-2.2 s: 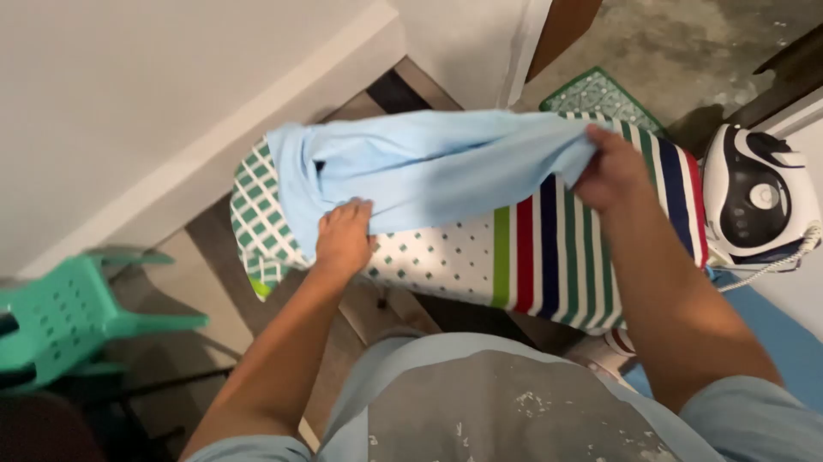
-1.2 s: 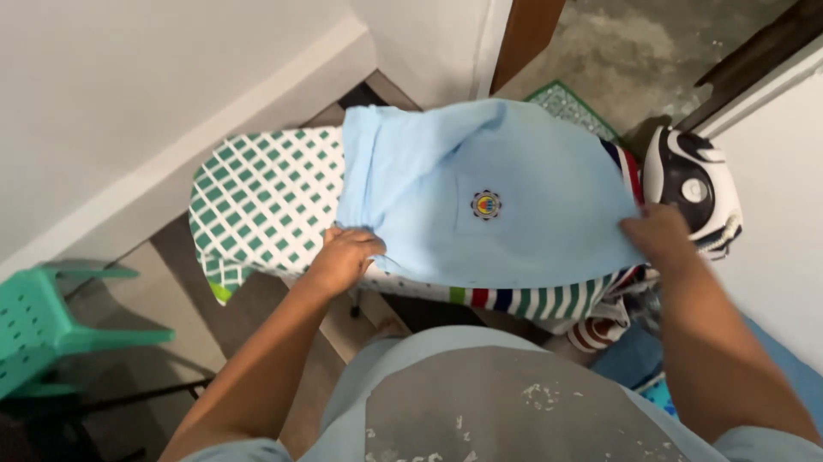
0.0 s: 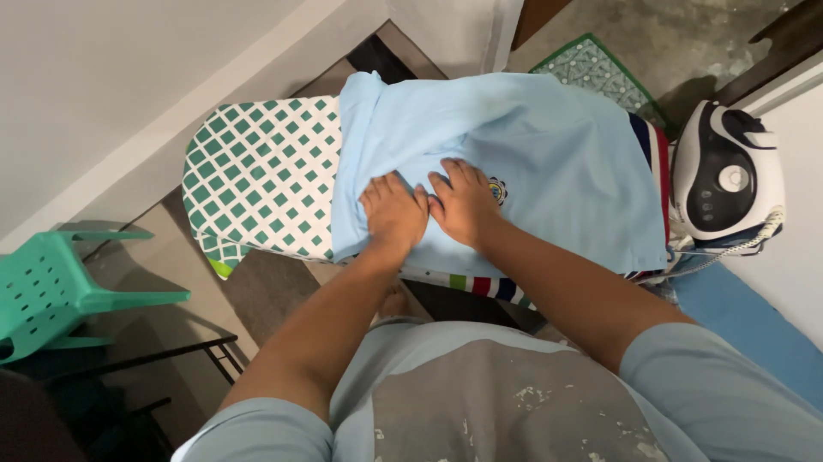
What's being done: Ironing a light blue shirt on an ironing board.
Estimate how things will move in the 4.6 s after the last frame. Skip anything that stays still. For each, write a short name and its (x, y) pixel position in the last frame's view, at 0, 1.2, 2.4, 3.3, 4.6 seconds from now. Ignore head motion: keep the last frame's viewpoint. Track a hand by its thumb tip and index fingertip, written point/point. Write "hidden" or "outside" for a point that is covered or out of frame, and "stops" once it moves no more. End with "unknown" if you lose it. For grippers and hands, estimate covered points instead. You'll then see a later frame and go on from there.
light blue shirt: (499, 169) (500, 171) (489, 162) (497, 156) (512, 148)
black and white iron: (730, 176) (730, 176) (715, 164) (411, 188) (406, 211)
left hand: (420, 189)/(386, 171) (437, 192)/(413, 156) (398, 188)/(391, 195) (370, 196)/(360, 198) (394, 152)/(376, 143)
right hand: (431, 203)/(431, 175) (503, 193)/(505, 175) (675, 151)/(709, 129) (446, 163)/(472, 155) (460, 195)/(485, 199)

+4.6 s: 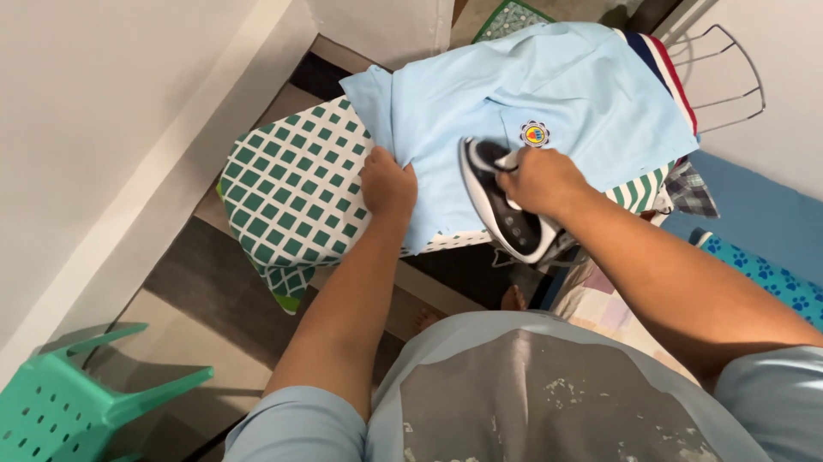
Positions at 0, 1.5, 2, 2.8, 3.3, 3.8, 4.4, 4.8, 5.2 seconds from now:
black and white iron: (511, 199) (465, 183) (449, 178) (461, 189) (478, 218) (491, 184) (463, 179) (471, 207) (456, 185)
left hand: (409, 165)/(388, 161) (381, 175)/(383, 190) (385, 176)/(384, 188) (382, 176)/(385, 190) (387, 176)/(387, 190) stops
right hand: (500, 181)/(522, 178) (455, 163)/(473, 158) (438, 152)/(454, 154) (450, 170)/(470, 164) (468, 208)/(479, 193) (482, 165)/(502, 162) (449, 160)/(473, 154) (457, 192)/(473, 180) (441, 165)/(456, 162)

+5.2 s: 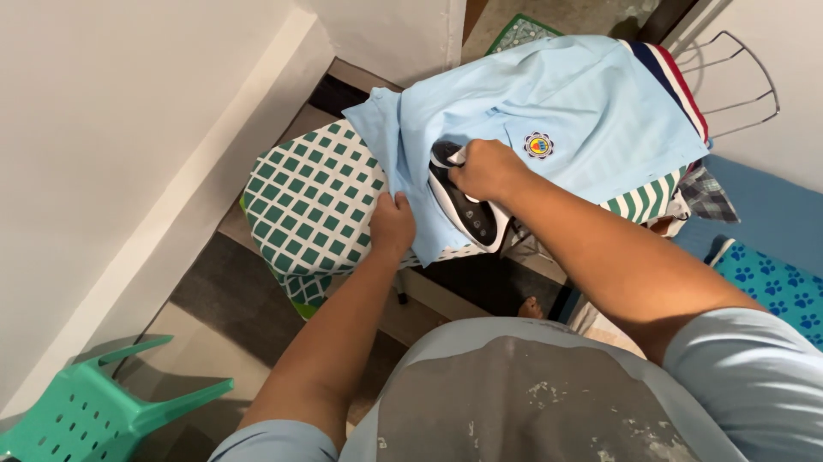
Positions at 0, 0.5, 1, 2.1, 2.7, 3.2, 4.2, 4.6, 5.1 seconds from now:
light blue shirt: (527, 135) (528, 129) (528, 131) (544, 120) (577, 119) (577, 119) (551, 131) (539, 131) (587, 87)
black and white iron: (468, 195) (504, 199) (508, 188) (659, 153) (752, 67) (703, 61) (745, 50) stops
left hand: (401, 193)/(398, 206) (400, 192)/(400, 204) (401, 191)/(400, 204) (444, 185)/(409, 158) (626, 133)/(618, 135) (643, 143)/(638, 142) (415, 232)/(379, 230) (401, 202)/(392, 205) (353, 116)/(376, 91)
right hand: (452, 176)/(467, 172) (495, 180)/(511, 176) (497, 171)/(512, 170) (664, 140)/(678, 140) (758, 45)/(769, 43) (703, 37)/(719, 42) (633, 118)/(645, 90) (624, 105)/(618, 106) outside

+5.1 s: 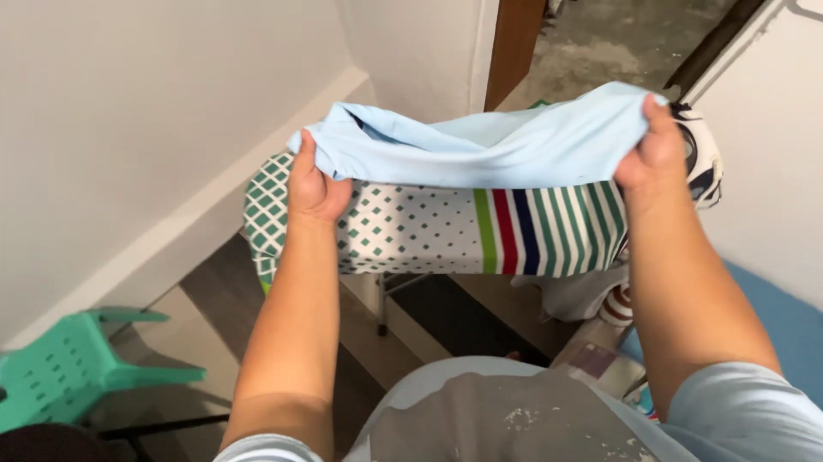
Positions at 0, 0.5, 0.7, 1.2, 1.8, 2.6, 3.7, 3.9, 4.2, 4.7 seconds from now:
light blue shirt: (478, 144) (436, 210) (434, 208) (438, 216) (438, 199) (448, 190) (450, 191) (445, 193) stops
left hand: (303, 130)/(331, 115) (326, 247)/(333, 240) (329, 261)/(325, 258) (352, 239)/(320, 241) (275, 173)/(290, 149) (336, 151)/(334, 154) (337, 218)/(324, 219) (348, 232)/(330, 239) (329, 232)/(338, 228) (323, 225)/(301, 229)
right hand: (650, 96)/(617, 91) (587, 243)/(591, 247) (564, 260)/(576, 268) (530, 178)/(544, 181) (557, 105)/(529, 110) (553, 158)/(562, 161) (576, 206)/(580, 216) (564, 223)/(570, 232) (580, 213)/(568, 212) (574, 192)/(579, 202)

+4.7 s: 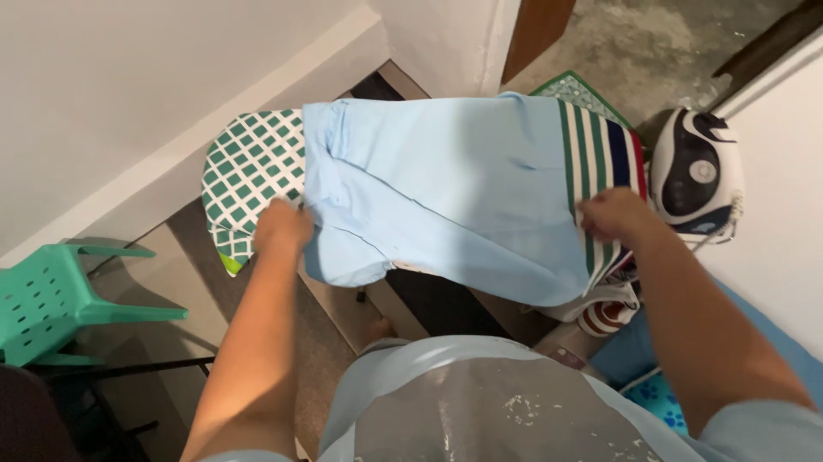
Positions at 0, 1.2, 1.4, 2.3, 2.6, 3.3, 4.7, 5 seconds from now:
light blue shirt: (444, 193) (468, 192) (466, 197) (453, 190) (451, 189) (460, 188) (446, 191) (439, 188)
black and white iron: (698, 171) (698, 171) (698, 171) (698, 171) (698, 171) (698, 171) (465, 179) (478, 215)
left hand: (307, 210)/(284, 211) (335, 96)/(319, 100) (336, 109)/(318, 126) (331, 203)/(314, 211) (342, 240)/(338, 233) (446, 195)/(446, 190) (408, 270)/(416, 263) (398, 277)/(411, 264)
right hand: (581, 204)/(585, 215) (607, 105)/(617, 117) (611, 110)/(628, 128) (593, 211)/(604, 224) (572, 241)/(579, 245) (620, 194)/(640, 183) (444, 179)/(457, 155) (471, 226)/(470, 202)

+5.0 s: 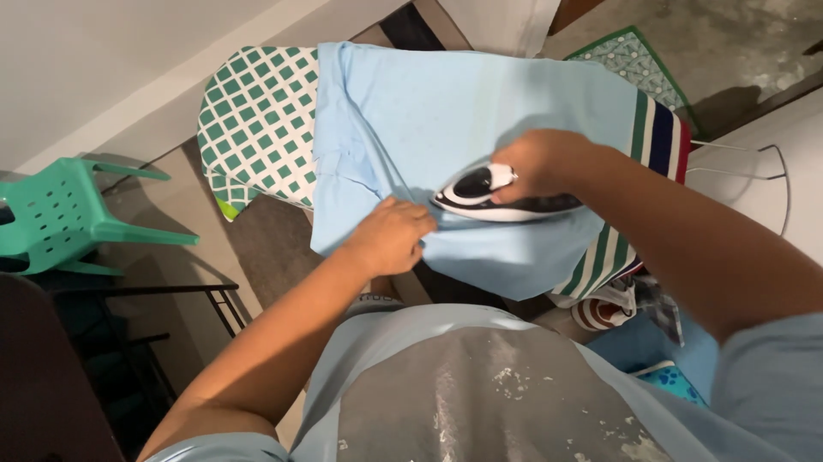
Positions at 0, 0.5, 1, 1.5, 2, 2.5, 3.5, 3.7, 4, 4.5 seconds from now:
light blue shirt: (469, 157) (469, 158) (465, 154) (460, 154) (454, 159) (452, 156) (441, 150) (441, 150) (443, 146) (449, 142)
black and white iron: (508, 193) (492, 190) (488, 184) (494, 185) (496, 176) (522, 155) (571, 189) (569, 183) (585, 183) (601, 145)
left hand: (412, 246)/(428, 234) (377, 234)/(391, 213) (386, 241)/(395, 218) (382, 237)/(391, 218) (392, 240)/(384, 222) (546, 264)/(538, 258) (511, 177)/(516, 183) (462, 148)/(451, 151) (454, 182)/(437, 176) (462, 130)/(450, 125)
right hand: (499, 203)/(502, 177) (484, 201)/(490, 177) (477, 192)/(490, 167) (487, 197)/(494, 174) (483, 183)/(498, 165) (508, 154)/(524, 136) (558, 199)/(561, 174) (563, 185)/(573, 166) (577, 191)/(584, 171) (590, 150)/(600, 135)

